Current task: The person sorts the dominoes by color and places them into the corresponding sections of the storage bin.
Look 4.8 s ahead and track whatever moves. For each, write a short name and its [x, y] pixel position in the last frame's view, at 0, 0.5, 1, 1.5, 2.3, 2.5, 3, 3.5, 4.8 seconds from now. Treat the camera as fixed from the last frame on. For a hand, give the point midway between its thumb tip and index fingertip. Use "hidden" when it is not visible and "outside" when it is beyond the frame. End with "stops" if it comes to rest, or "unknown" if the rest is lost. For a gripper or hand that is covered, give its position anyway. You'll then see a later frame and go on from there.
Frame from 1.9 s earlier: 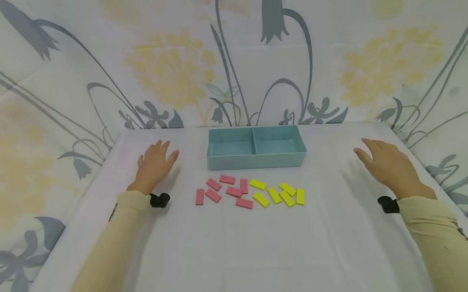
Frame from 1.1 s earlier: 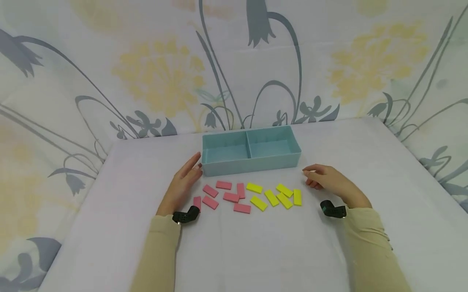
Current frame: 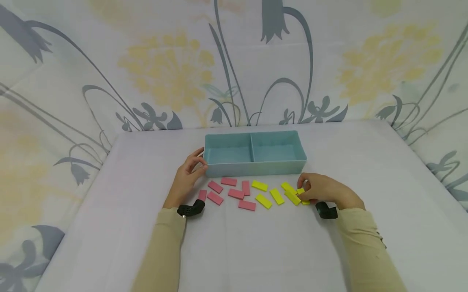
yellow domino: [303, 197] [305, 197] [304, 196] [304, 192] [295, 181] [289, 176] [280, 164] [276, 154] [277, 152]
left hand: [209, 165] [202, 154] [207, 156] stops
right hand: [298, 193] [299, 190] [300, 189] [302, 186] [296, 174] [293, 170] [286, 161] [283, 155] [281, 157]

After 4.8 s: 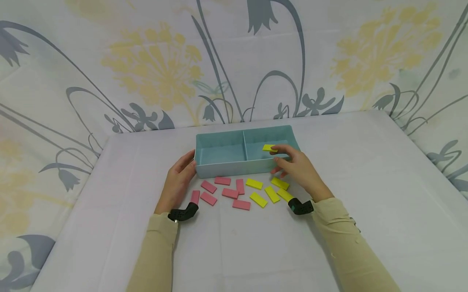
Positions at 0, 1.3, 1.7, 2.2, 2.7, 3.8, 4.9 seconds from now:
right hand: [274, 154] [272, 156] [272, 157] [274, 156] [285, 156] [276, 181] [278, 185]

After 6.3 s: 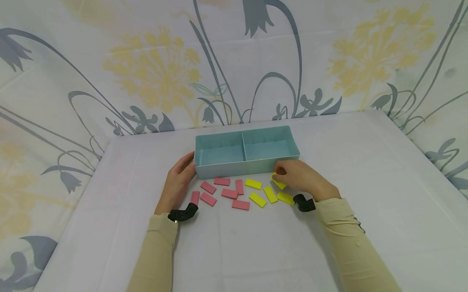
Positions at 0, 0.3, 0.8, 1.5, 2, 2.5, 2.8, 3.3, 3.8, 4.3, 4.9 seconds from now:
yellow domino: [279, 182] [275, 179] [272, 178] [271, 175] [271, 170] [270, 160] [267, 156] [265, 149] [262, 149] [261, 148] [258, 151]
right hand: [276, 177] [271, 175] [270, 173] [269, 170] [269, 165] [272, 155] [273, 152] [272, 149] [269, 150] [267, 150] [265, 151]

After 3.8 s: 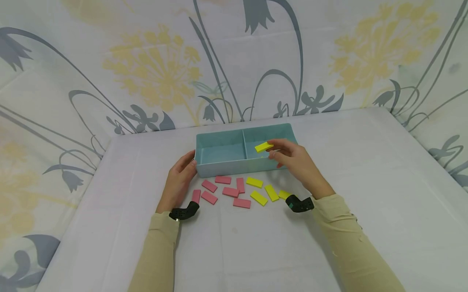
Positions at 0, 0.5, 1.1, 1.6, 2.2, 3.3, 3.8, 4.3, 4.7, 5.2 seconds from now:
yellow domino: [263, 147] [262, 147] [259, 149] [258, 150] [258, 151] [254, 152] stops
right hand: [270, 148] [268, 148] [266, 150] [264, 152] [262, 154] [263, 156] [267, 153] [272, 152] [271, 160] [269, 170]

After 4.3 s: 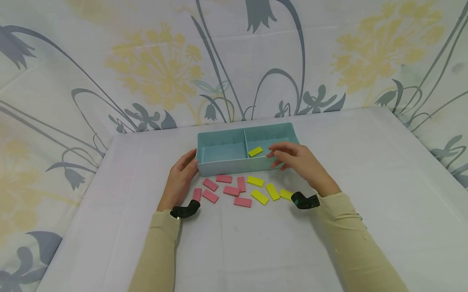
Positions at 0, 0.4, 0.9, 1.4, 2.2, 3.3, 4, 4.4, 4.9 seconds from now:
right hand: [273, 152] [272, 159] [271, 169] [270, 174] [267, 184] [268, 186] [270, 185] [271, 180] [272, 180]

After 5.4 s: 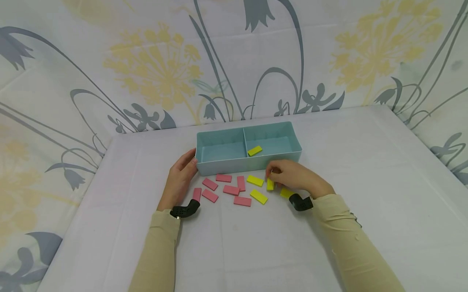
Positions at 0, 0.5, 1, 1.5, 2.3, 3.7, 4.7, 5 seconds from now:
yellow domino: [271, 184] [271, 183] [270, 182] [268, 176] [266, 164] [270, 146] stops
right hand: [270, 177] [271, 177] [272, 175] [270, 170] [269, 159] [276, 148] stops

